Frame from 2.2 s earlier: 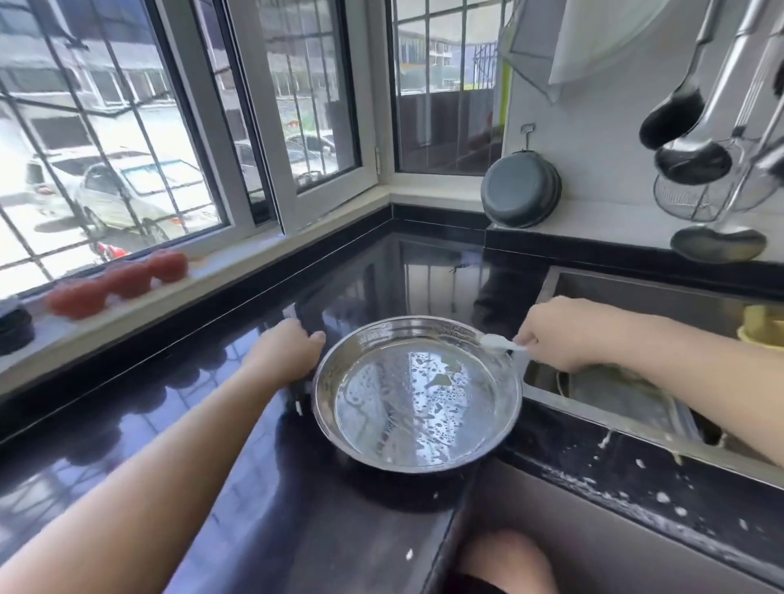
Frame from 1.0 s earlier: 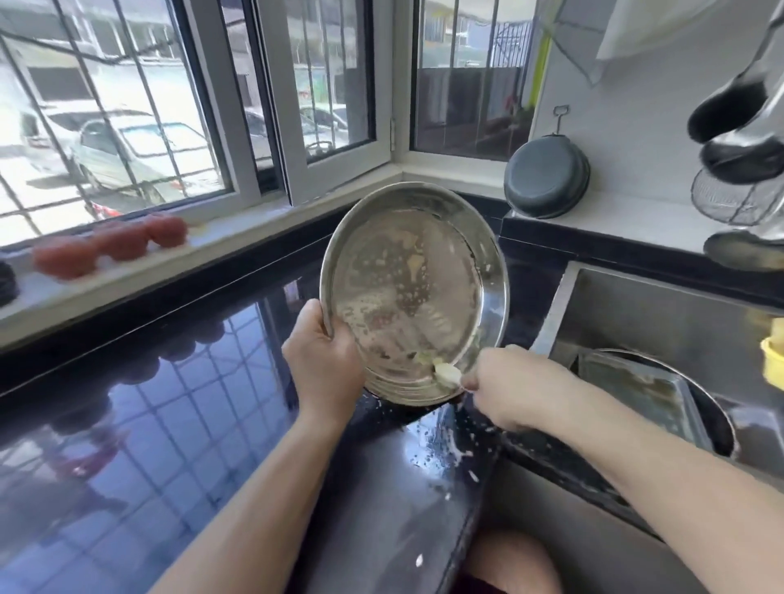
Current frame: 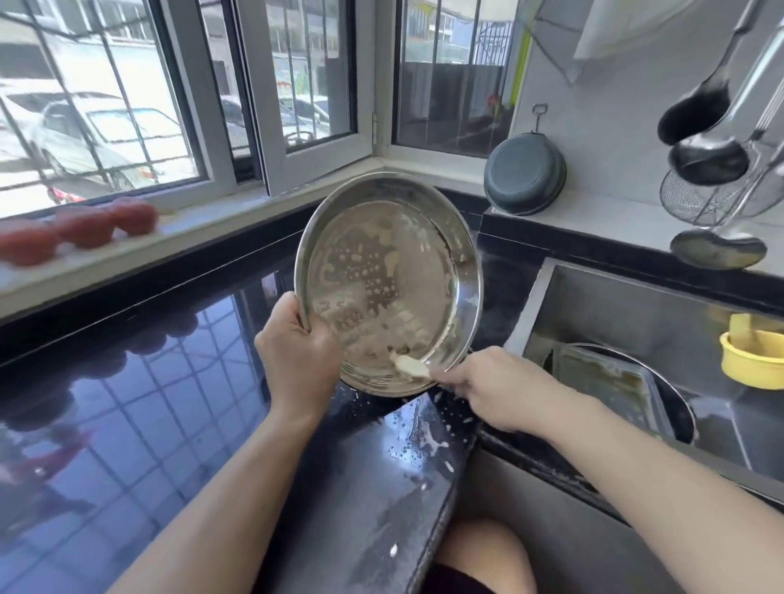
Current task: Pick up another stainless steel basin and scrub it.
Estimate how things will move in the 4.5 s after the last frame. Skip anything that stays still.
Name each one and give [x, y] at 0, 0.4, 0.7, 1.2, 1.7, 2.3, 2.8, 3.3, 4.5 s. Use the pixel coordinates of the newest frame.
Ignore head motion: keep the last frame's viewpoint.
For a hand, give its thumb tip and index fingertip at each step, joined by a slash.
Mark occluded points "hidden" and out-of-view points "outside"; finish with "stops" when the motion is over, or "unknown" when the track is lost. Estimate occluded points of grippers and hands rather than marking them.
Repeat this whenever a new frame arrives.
round stainless steel basin: [388, 284] [393, 283] [389, 284] [393, 281] [399, 284] [406, 288] [406, 287] [405, 288] [374, 351]
small white brush: [419, 369] [434, 390] [421, 390] [440, 366] [416, 374] [482, 308] [487, 312] [446, 374] [453, 380]
left hand: [306, 317]/[304, 334] [310, 320]/[308, 336] [308, 318]/[304, 335] [316, 306]/[313, 325] [320, 300]/[321, 316] [331, 303]/[328, 317] [318, 311]/[325, 317] [320, 312]/[327, 318] [282, 355]/[278, 349]
right hand: [465, 383]/[418, 369] [464, 406]/[427, 395] [446, 419]/[412, 393] [467, 378]/[440, 378] [457, 386]/[432, 384] [518, 313]/[500, 311] [517, 315]/[508, 312] [483, 388]/[456, 382] [492, 373]/[492, 385]

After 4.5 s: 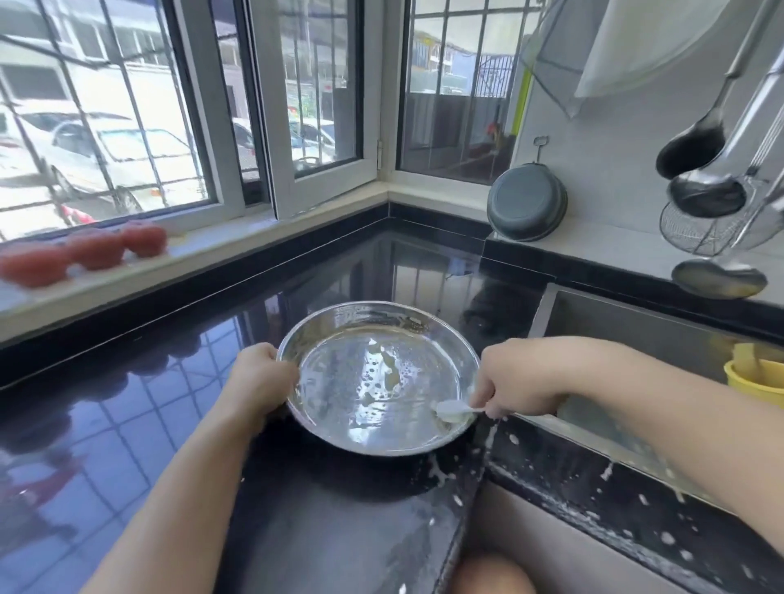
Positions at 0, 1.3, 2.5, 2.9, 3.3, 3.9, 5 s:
round stainless steel basin: [380, 377] [400, 396] [374, 383] [376, 387] [380, 389] [388, 394] [400, 395]
small white brush: [461, 409] [495, 426] [513, 406] [490, 388] [502, 405] [500, 428] [440, 335]
left hand: [288, 381]/[284, 375] [481, 469]/[464, 446] [462, 445]/[429, 415] [460, 473]/[447, 433] [461, 474]/[451, 436] [435, 490]/[437, 488] [379, 447]/[436, 453]
right hand: [500, 402]/[499, 414] [511, 380]/[511, 385] [545, 414]/[516, 405] [521, 397]/[491, 384] [530, 411]/[498, 401] [537, 438]/[502, 427] [468, 320]/[462, 321]

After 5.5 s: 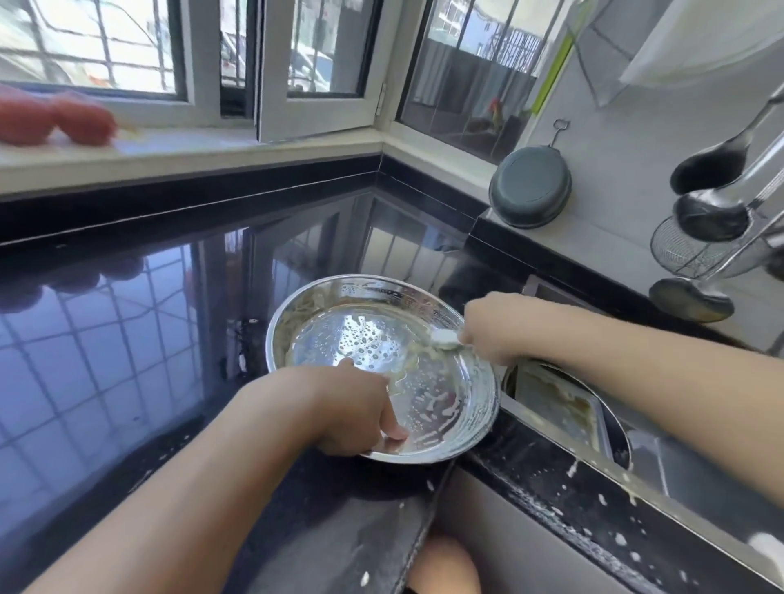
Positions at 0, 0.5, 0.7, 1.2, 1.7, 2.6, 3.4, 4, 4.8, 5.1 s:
round stainless steel basin: [382, 367] [384, 368] [385, 369] [383, 369] [393, 380] [402, 398] [399, 400] [396, 391] [406, 409] [403, 422]
small white brush: [450, 338] [423, 323] [433, 336] [385, 394] [403, 293] [392, 287] [396, 309] [355, 293] [297, 345] [283, 400]
left hand: [367, 422]/[408, 435] [387, 436]/[412, 434] [392, 441]/[413, 437] [328, 364]/[355, 382] [287, 345]/[299, 290] [299, 342]/[308, 281] [295, 339]/[314, 300] [289, 339]/[309, 312] [280, 318]/[289, 316] [287, 340]/[286, 346]
right hand: [484, 336]/[476, 339] [451, 323]/[452, 334] [467, 338]/[451, 345] [426, 387]/[399, 384] [438, 272]/[428, 277] [436, 284]/[397, 275] [445, 303]/[405, 292] [386, 311]/[369, 312] [329, 357]/[302, 344] [329, 405]/[291, 395]

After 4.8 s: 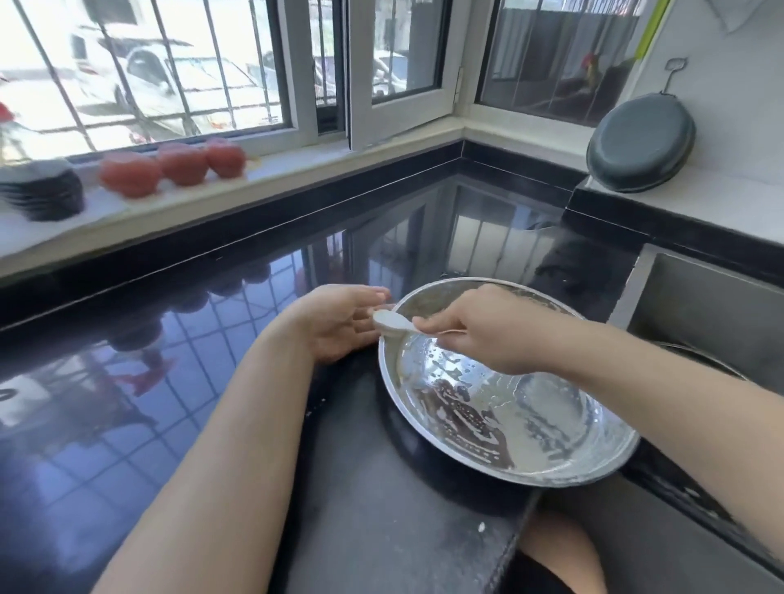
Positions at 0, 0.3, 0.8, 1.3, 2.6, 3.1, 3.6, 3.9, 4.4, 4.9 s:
round stainless steel basin: [508, 383] [507, 394] [490, 378] [483, 379] [491, 371] [495, 373] [493, 375] [499, 375] [488, 367] [481, 369]
small white brush: [403, 323] [396, 369] [551, 485] [636, 352] [525, 425] [529, 331] [489, 349] [503, 321] [568, 436] [599, 382]
left hand: [386, 302]/[393, 301] [393, 321]/[393, 326] [385, 315]/[391, 322] [380, 315]/[390, 325] [388, 317]/[394, 319] [393, 312]/[397, 321] [386, 318]/[394, 326] [389, 318]/[394, 327] [388, 318]/[391, 322] [408, 316]/[390, 319]
right hand: [432, 334]/[407, 323] [437, 374]/[403, 365] [609, 505]/[549, 473] [673, 361]/[633, 354] [579, 436]/[556, 443] [569, 331]/[560, 339] [519, 364]/[497, 366] [535, 329]/[514, 328] [631, 425]/[591, 427] [676, 376]/[642, 382]

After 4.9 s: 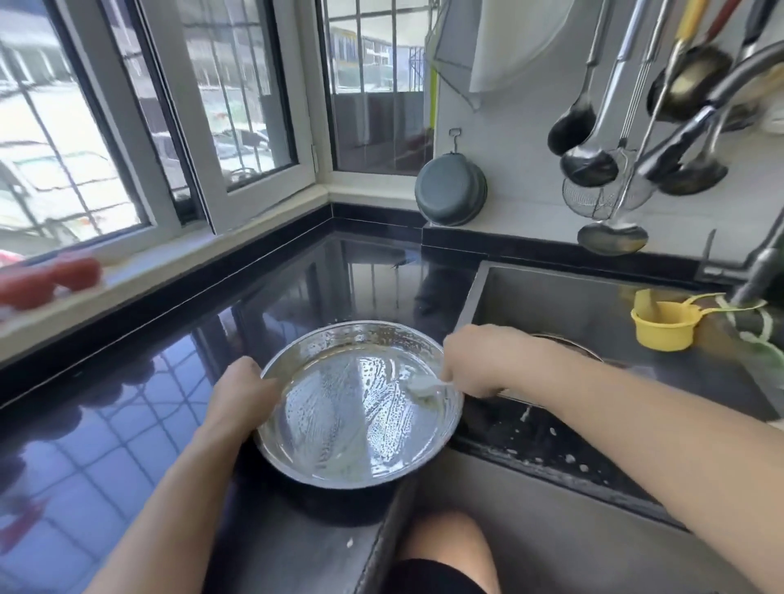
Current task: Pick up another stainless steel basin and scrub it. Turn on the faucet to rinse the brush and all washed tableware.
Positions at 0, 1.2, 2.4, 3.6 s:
round stainless steel basin: [358, 403] [547, 368] [555, 371] [555, 371]
small white brush: [430, 387] [667, 322] [545, 331] [569, 359]
pull-out faucet spray head: [668, 152] [668, 152] [668, 152] [615, 277]
left hand: [280, 376]/[263, 384] [500, 354]/[509, 352] [549, 288]/[557, 292] [585, 312]/[590, 316]
right hand: [474, 366]/[460, 377] [685, 335]/[675, 347] [717, 230]/[713, 246] [625, 247]/[643, 261]

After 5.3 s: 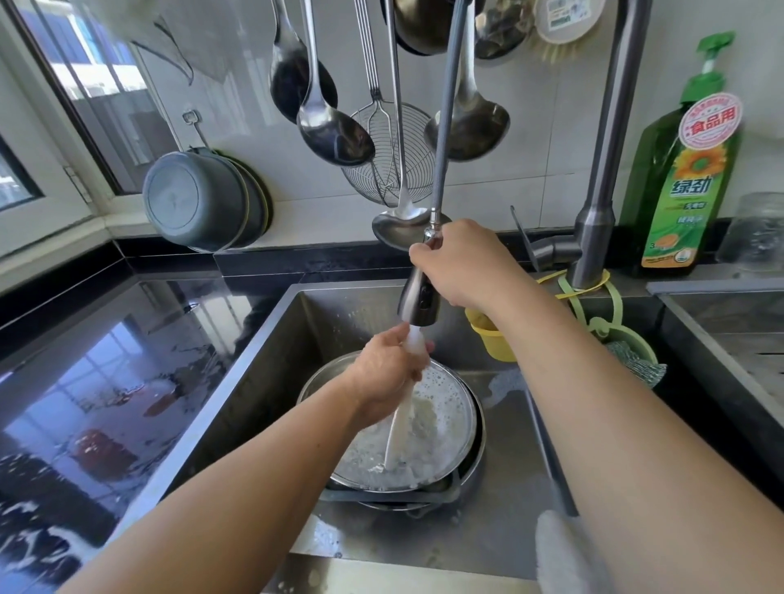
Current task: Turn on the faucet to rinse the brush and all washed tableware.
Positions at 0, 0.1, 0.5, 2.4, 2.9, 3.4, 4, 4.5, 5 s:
small white brush: [399, 416] [400, 417] [406, 412] [382, 420] [418, 397] [422, 359] [502, 281] [510, 307] [510, 307]
pull-out faucet spray head: [421, 290] [424, 291] [425, 290] [424, 292] [430, 290] [449, 286] [521, 278] [488, 288] [415, 298]
left hand: [418, 366]/[422, 344] [418, 363]/[431, 354] [428, 349]/[434, 351] [424, 354]/[419, 351] [427, 348]/[444, 337] [416, 328]/[428, 316] [502, 237]/[503, 228] [438, 296]/[441, 312] [307, 419]/[311, 430]
right hand: [415, 244]/[433, 262] [418, 244]/[436, 262] [421, 244]/[436, 260] [419, 243]/[433, 263] [427, 242]/[440, 262] [439, 242]/[455, 262] [497, 235]/[508, 245] [468, 243]/[485, 254] [404, 259]/[418, 269]

